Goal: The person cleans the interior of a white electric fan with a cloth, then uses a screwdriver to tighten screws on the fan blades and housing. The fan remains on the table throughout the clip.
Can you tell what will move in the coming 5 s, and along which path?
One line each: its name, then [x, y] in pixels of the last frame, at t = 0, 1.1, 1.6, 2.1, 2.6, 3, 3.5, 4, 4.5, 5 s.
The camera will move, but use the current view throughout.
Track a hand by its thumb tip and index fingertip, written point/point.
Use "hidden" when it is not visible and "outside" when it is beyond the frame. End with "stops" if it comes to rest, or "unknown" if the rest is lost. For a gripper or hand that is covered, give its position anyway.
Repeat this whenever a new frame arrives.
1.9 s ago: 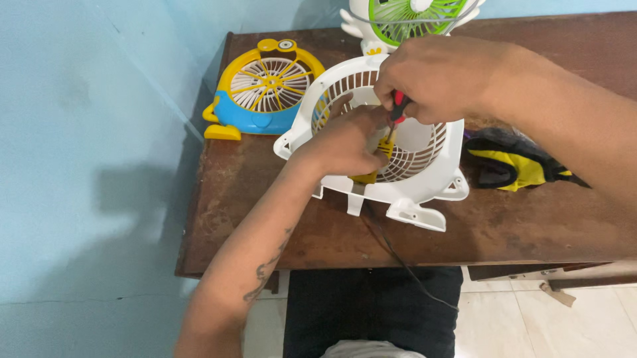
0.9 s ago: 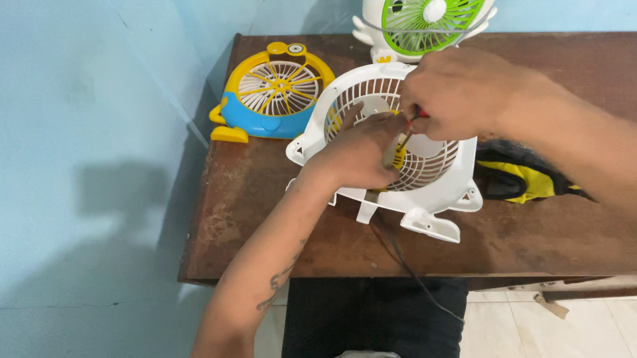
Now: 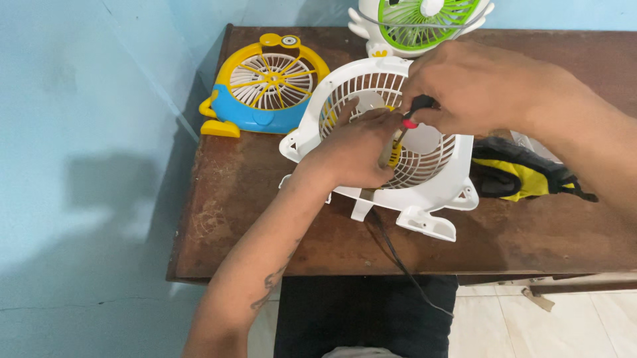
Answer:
red and black screwdriver: [411, 120] hidden [417, 99] [414, 106] [424, 117] [425, 92] [411, 114] [413, 84] [421, 91] [438, 96]
white fan housing with blades and yellow motor mount: [385, 142] [383, 145] [382, 135] [386, 140] [386, 141] [381, 144] [380, 142] [378, 146] [377, 138] [401, 140]
left hand: [384, 172]/[402, 122] [410, 130]/[408, 104] [413, 124]/[418, 112] [424, 128]/[414, 111] [418, 133]/[423, 86] [439, 91]/[440, 66] [444, 53]/[412, 87] [456, 59]/[424, 73] [463, 65]/[421, 100] [466, 90]/[447, 71]
right hand: [413, 124]/[407, 106] [403, 117]/[404, 101] [402, 103]/[425, 95] [431, 75]/[446, 49] [449, 133]/[442, 107] [448, 137]/[438, 113] [449, 137]/[437, 122] [448, 138]/[439, 118] [448, 134]/[443, 109] [447, 128]/[466, 61]

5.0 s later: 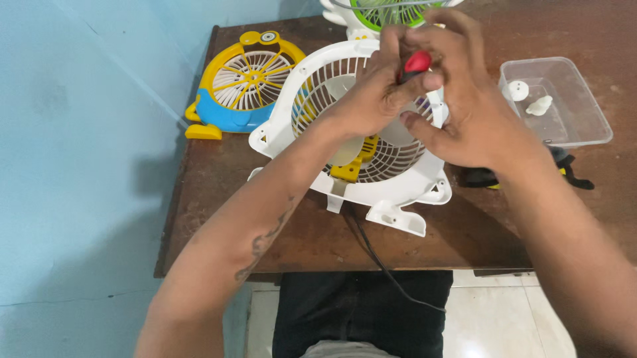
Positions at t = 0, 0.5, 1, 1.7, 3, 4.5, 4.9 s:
red and black screwdriver: [408, 78] [380, 114] [383, 111] [373, 113] [339, 133] [328, 104] [335, 122]
white fan housing with blades and yellow motor mount: [358, 131] [356, 132] [349, 129] [348, 130] [304, 167] [289, 145] [303, 151]
left hand: [432, 69]/[421, 47] [359, 167]/[378, 107] [345, 173]/[381, 113] [345, 169]/[378, 112] [314, 208]/[338, 143] [298, 174]/[315, 115] [315, 185]/[338, 127]
right hand: [413, 115]/[417, 38] [402, 113]/[380, 89] [386, 97]/[397, 86] [396, 115]/[376, 93] [362, 132]/[336, 120] [329, 116]/[311, 107] [350, 123]/[333, 112]

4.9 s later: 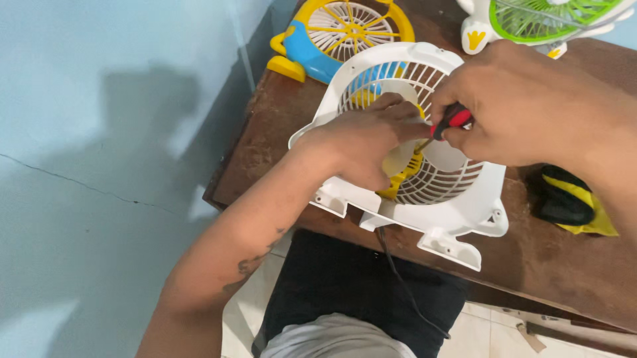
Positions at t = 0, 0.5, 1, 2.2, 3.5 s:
red and black screwdriver: [440, 129] [461, 130] [489, 145] [486, 141] [487, 135]
white fan housing with blades and yellow motor mount: [406, 149] [424, 148] [442, 151] [445, 154] [449, 152]
left hand: [381, 184]/[431, 133] [391, 185]/[448, 132] [410, 182]/[473, 137] [414, 194]/[472, 135] [424, 193]/[476, 135]
right hand: [459, 136]/[441, 117] [467, 146]/[467, 111] [513, 153]/[487, 134] [509, 155]/[488, 127] [528, 140]/[493, 121]

